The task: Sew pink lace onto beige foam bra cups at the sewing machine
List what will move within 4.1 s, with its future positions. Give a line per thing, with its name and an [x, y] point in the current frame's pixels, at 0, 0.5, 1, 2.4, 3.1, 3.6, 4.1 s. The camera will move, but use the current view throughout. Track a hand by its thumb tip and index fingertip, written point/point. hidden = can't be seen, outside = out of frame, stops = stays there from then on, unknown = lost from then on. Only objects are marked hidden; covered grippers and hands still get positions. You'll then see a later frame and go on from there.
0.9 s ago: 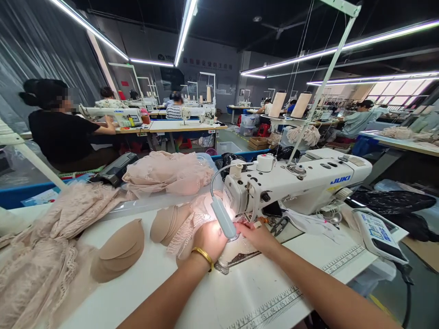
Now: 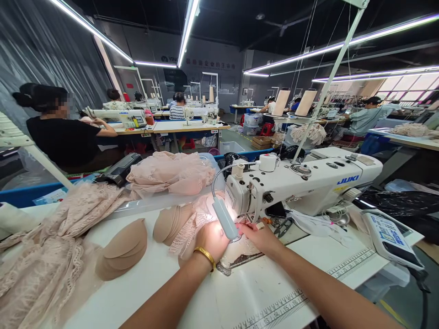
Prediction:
lace-covered beige bra cup: [194, 228] [194, 228] [195, 227] [198, 236] [203, 241] [201, 241] [200, 236]
left hand: [227, 228]/[228, 235] [227, 227]/[228, 237] [229, 229]/[230, 235] [213, 250]/[208, 260] [207, 263]/[207, 265] [220, 260]/[219, 266] [222, 256]/[219, 261]
right hand: [237, 224]/[238, 228] [237, 225]/[240, 229] [236, 226]/[238, 230] [231, 255]/[229, 261] [237, 255]/[235, 261] [239, 255]/[237, 262] [242, 255]/[238, 260]

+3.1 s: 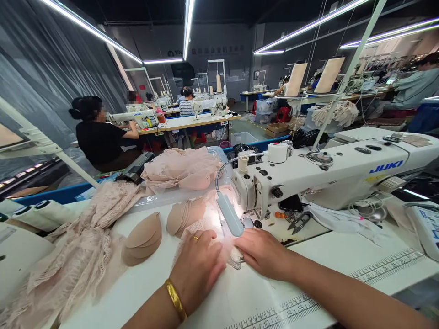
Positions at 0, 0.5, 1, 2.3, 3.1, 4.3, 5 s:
lace-covered beige bra cup: [211, 234] [210, 234] [209, 230] [213, 227] [235, 239] [233, 225] [226, 262]
left hand: [216, 256]/[216, 258] [229, 254]/[228, 259] [230, 250]/[228, 254] [233, 241]/[235, 245] [237, 229]/[238, 232] unknown
right hand: [246, 248]/[245, 255] [248, 249]/[246, 255] [252, 249]/[248, 254] [256, 248]/[250, 252] [262, 239]/[252, 240] [253, 240]/[252, 237] unknown

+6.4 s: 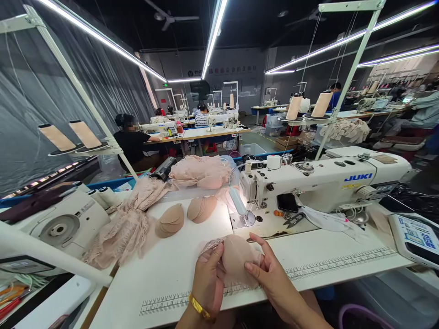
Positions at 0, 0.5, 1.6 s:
lace-covered beige bra cup: [235, 259] [238, 254] [236, 241]
left hand: [226, 241]/[228, 239] [233, 236]/[233, 235] [225, 219]/[228, 221]

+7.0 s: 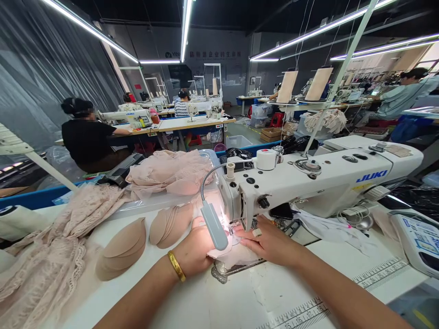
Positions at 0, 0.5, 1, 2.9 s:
lace-covered beige bra cup: [230, 250] [227, 246] [228, 246] [192, 198]

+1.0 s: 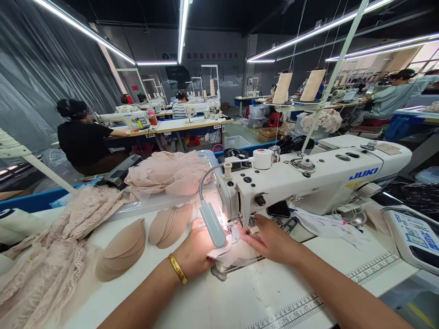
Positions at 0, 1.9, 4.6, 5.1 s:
lace-covered beige bra cup: [226, 245] [191, 198] hidden hidden
left hand: [215, 249]/[225, 249] [203, 207]/[202, 196] unknown

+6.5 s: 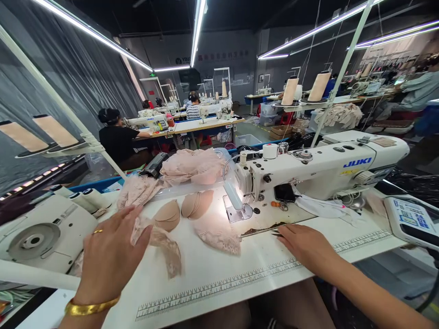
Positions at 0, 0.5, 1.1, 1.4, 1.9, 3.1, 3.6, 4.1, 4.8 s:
dark metal scissors: [280, 234] [302, 222] stops
long strip of pink lace: [144, 234] [122, 239] stops
cut pink lace piece: [219, 238] [224, 245] [227, 274] [223, 262] [221, 259] [240, 266] [212, 210] [215, 217] [215, 218]
beige foam bra cup: hidden hidden hidden hidden [195, 205] [220, 274] [226, 223] [239, 224] [242, 223]
left hand: [154, 227]/[149, 211] [222, 266]/[225, 269] [223, 243]/[221, 250] [219, 233]/[217, 239] [193, 202]/[192, 197] [230, 259]/[231, 243] [220, 233]/[225, 233] [234, 223]/[235, 231] [238, 223]/[241, 228]
right hand: [280, 235]/[280, 238] [241, 233]/[238, 232] [236, 237]/[236, 242] [228, 239]/[225, 230] [232, 241]/[233, 243] [233, 246]/[231, 246] [241, 226]/[239, 235] [255, 222]/[248, 230] [255, 217]/[256, 224]

